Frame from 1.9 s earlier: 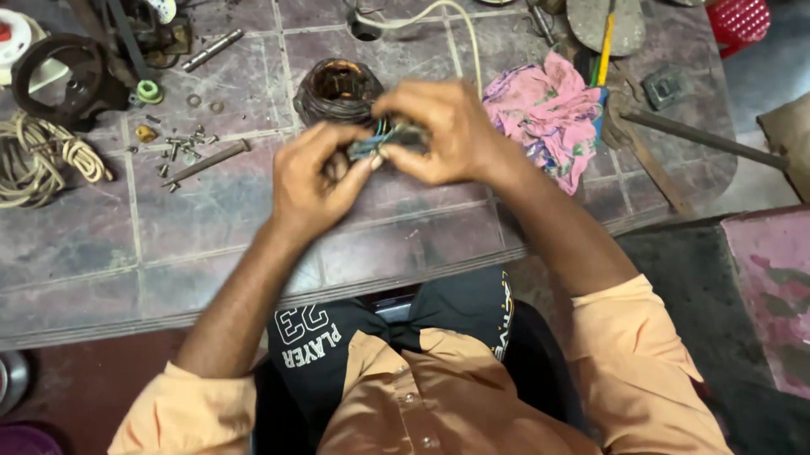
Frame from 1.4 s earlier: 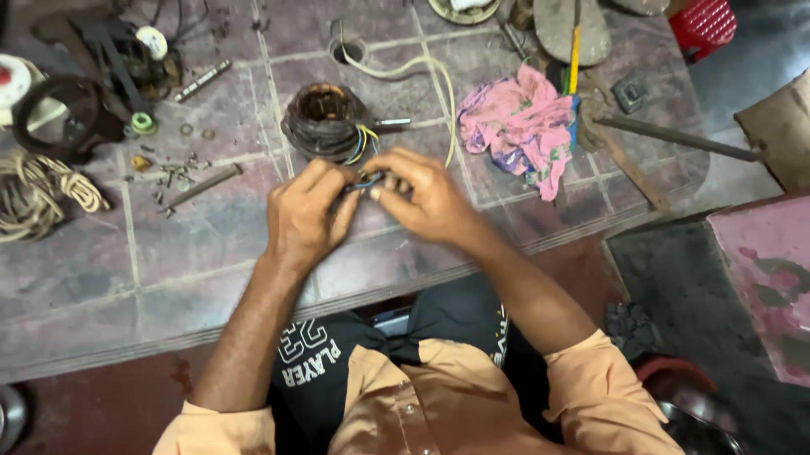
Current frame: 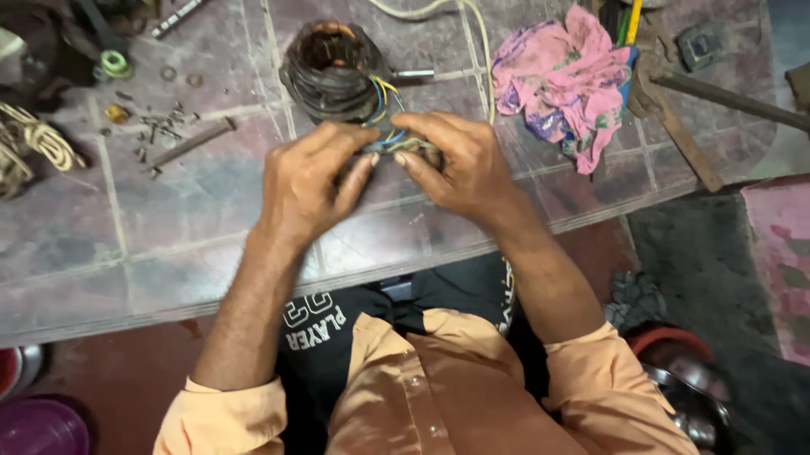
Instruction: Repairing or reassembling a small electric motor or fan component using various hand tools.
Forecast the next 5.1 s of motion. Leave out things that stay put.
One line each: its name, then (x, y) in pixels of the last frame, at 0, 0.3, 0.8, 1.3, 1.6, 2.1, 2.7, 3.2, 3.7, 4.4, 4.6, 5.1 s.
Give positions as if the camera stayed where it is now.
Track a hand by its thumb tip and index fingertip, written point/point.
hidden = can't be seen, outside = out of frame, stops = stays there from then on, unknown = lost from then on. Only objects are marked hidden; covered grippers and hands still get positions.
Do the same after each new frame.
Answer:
white electrical cable: (481, 25) (470, 9) (472, 25) outside outside outside outside outside outside outside outside outside
small black switch: (381, 148) (389, 149) (373, 131) (370, 118) (396, 132) (374, 102) (391, 113) (404, 123) (408, 132) (411, 132) stops
left hand: (375, 156)/(372, 133) (392, 196)/(374, 159) outside/(516, 438) (439, 72)/(468, 6) outside unknown
right hand: (401, 158)/(398, 119) (402, 151)/(402, 121) (391, 130)/(388, 95) (392, 124)/(386, 86) (418, 143)/(415, 105) (398, 113)/(394, 72) (393, 127)/(394, 84) (423, 115)/(436, 98) (427, 127)/(428, 120) (438, 140)/(427, 122) (435, 143)/(429, 129) (435, 130)/(435, 126)

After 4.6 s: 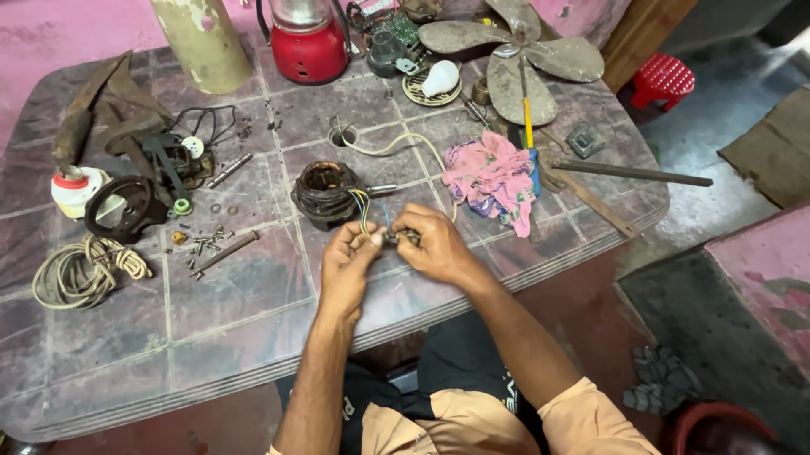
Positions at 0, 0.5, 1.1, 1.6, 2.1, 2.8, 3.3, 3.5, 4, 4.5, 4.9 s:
white electrical cable: (418, 136) (412, 133) (415, 132) (415, 131) (434, 137) (436, 130) (423, 117) (406, 110) (387, 66) (363, 95) (363, 94)
small black switch: (387, 238) (385, 239) (373, 238) (372, 239) (372, 239) (379, 237) (389, 215) (384, 181) (360, 139) stops
left hand: (380, 238)/(376, 228) (384, 231)/(370, 234) (387, 242)/(373, 233) (381, 243)/(372, 230) (372, 246)/(366, 231) (383, 249)/(373, 233) (367, 246)/(363, 217) (352, 181)/(346, 154) (363, 150)/(344, 141) (350, 149)/(343, 139) (356, 146)/(345, 129)
right hand: (399, 241)/(393, 232) (396, 231)/(395, 228) (394, 233)/(392, 228) (386, 234)/(386, 223) (389, 253)/(381, 216) (397, 245)/(383, 212) (404, 209)/(399, 200) (397, 171)/(392, 166) (372, 130)/(368, 120) (393, 128)/(393, 122) (392, 132)/(393, 125)

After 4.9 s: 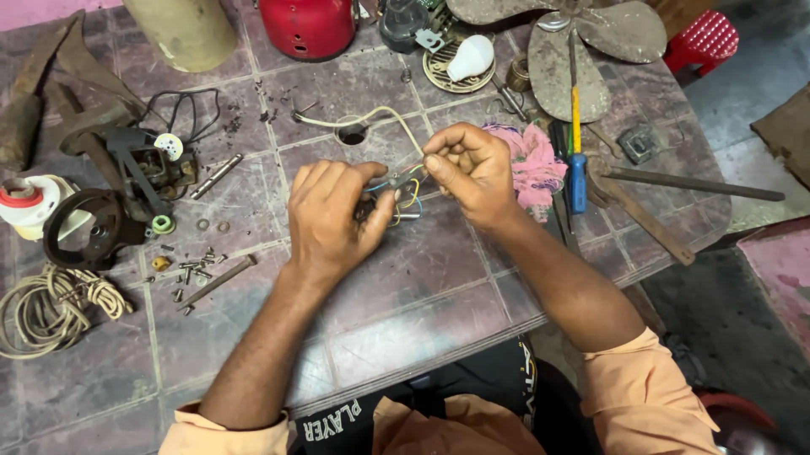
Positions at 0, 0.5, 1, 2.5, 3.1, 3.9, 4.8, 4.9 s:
white electrical cable: (391, 111) (399, 115) (398, 119) (399, 121) (400, 119) (403, 117) (436, 94) (437, 98)
small black switch: (400, 181) (402, 176) (400, 182) (400, 186) (409, 188) (407, 189) (413, 170) (408, 178)
left hand: (391, 192)/(378, 175) (400, 196)/(382, 169) (398, 193)/(384, 174) (379, 184)/(385, 200) (393, 198)/(391, 192) (420, 220)/(393, 203) (413, 208)/(393, 182) (408, 200)/(389, 173)
right hand: (430, 161)/(430, 150) (429, 180)/(425, 155) (418, 182)/(419, 172) (435, 182)/(430, 182) (415, 197)/(412, 171) (417, 185)/(419, 178) (431, 167)/(423, 158) (425, 182)/(421, 169)

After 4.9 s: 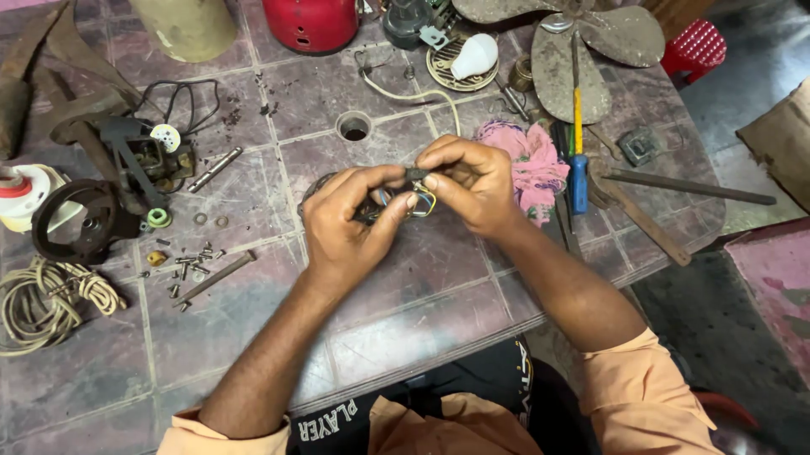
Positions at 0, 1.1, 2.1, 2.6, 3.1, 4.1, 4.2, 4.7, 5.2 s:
dark motor stator with coloured wires: (324, 192) (324, 192) (324, 192) (324, 192) (324, 192) (324, 192) (324, 192) (324, 192) (345, 209)
white electrical cable: (444, 95) (448, 105) (441, 122) (439, 126) (428, 124) (428, 124) (428, 124) (428, 124) (443, 111)
small black switch: (414, 174) (408, 193) (426, 170) (422, 193) (431, 163) (266, 135) (260, 142) (230, 172) (205, 199)
left hand: (414, 196)/(396, 169) (413, 215)/(401, 209) (389, 203)/(402, 157) (422, 205)/(408, 208) (403, 198)/(403, 193) (262, 149)/(260, 144) (199, 155)/(194, 153) (290, 168)/(240, 122) (391, 252)/(372, 174)
right hand: (430, 179)/(425, 166) (413, 188)/(406, 183) (439, 182)/(427, 160) (426, 190)/(412, 177) (439, 161)/(440, 141) (434, 184)/(456, 125) (435, 178)/(457, 121) (435, 220)/(432, 139) (437, 184)/(429, 147)

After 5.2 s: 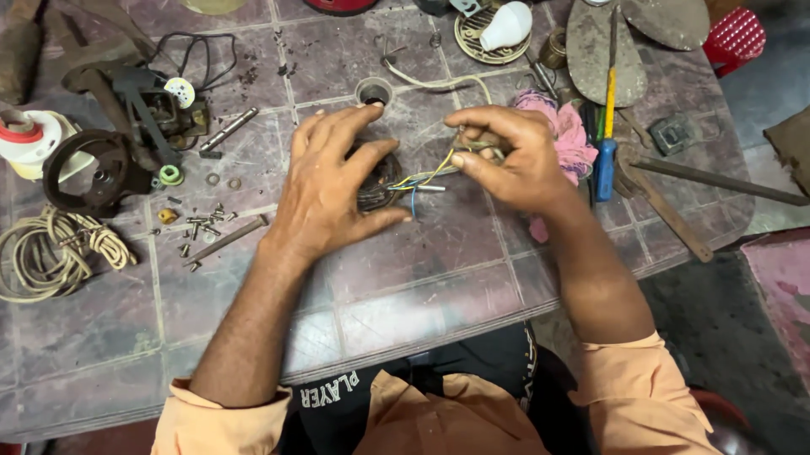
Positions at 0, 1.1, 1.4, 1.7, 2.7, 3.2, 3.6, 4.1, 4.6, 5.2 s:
dark motor stator with coloured wires: (371, 174) (376, 175) (378, 173) (379, 172) (384, 170) (404, 168) (401, 178) (396, 193) (380, 209) (408, 193)
flat rusty saw blade: (666, 212) (666, 212) (666, 212) (666, 212) (666, 212) (666, 212) (666, 212) (658, 200) (684, 206) (743, 117)
left hand: (405, 226)/(394, 142) (377, 190)/(363, 176) (374, 194)/(367, 186) (375, 196)/(366, 184) (389, 183)/(380, 176) (396, 184)/(386, 170) (394, 179)/(384, 169) (379, 160)/(365, 154) stops
right hand: (460, 158)/(455, 117) (478, 163)/(467, 141) (458, 147)/(459, 131) (454, 150)/(456, 134) (447, 154)/(451, 137) (445, 154)/(449, 138) (562, 99)/(569, 92) (666, 236)/(686, 224) (714, 231)/(724, 220) outside

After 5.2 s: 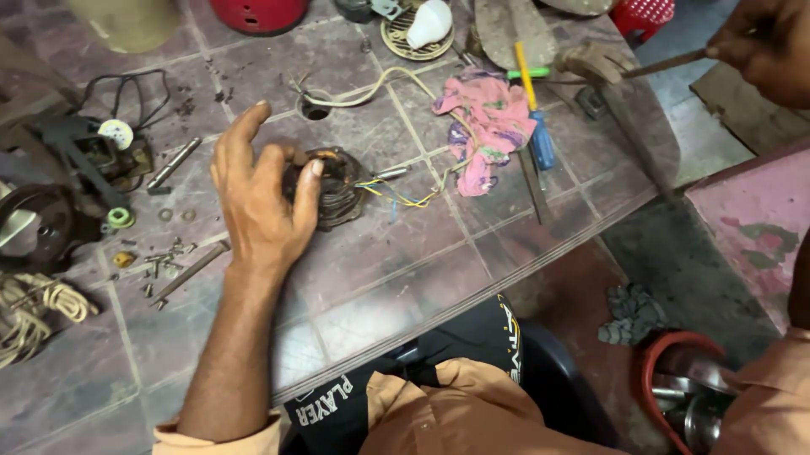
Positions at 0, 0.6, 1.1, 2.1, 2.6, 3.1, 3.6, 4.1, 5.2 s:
dark motor stator with coloured wires: (328, 187) (322, 179) (321, 179) (327, 181) (326, 183) (323, 184) (317, 182) stops
flat rusty saw blade: (645, 70) (586, 141) (586, 141) (586, 141) (582, 132) (599, 150) (627, 138) (337, 169) (360, 208)
claw hammer with metal handle: (626, 124) (606, 141) (611, 153) (614, 131) stops
left hand: (315, 168)/(295, 160) (321, 165)/(304, 163) (323, 169)/(306, 165) (324, 171)/(305, 166) (319, 166)/(299, 161) (317, 166)/(296, 158) (344, 207)/(301, 145) (336, 195)/(318, 190) (331, 185)/(314, 177)
right hand: (708, 50)/(718, 55) (640, 176)/(640, 177) (625, 208)/(639, 190) (664, 218)/(673, 194) (616, 221)/(618, 179) (687, 210)/(689, 208) (590, 241)/(597, 197) (391, 254)/(380, 220) (416, 260)/(392, 198)

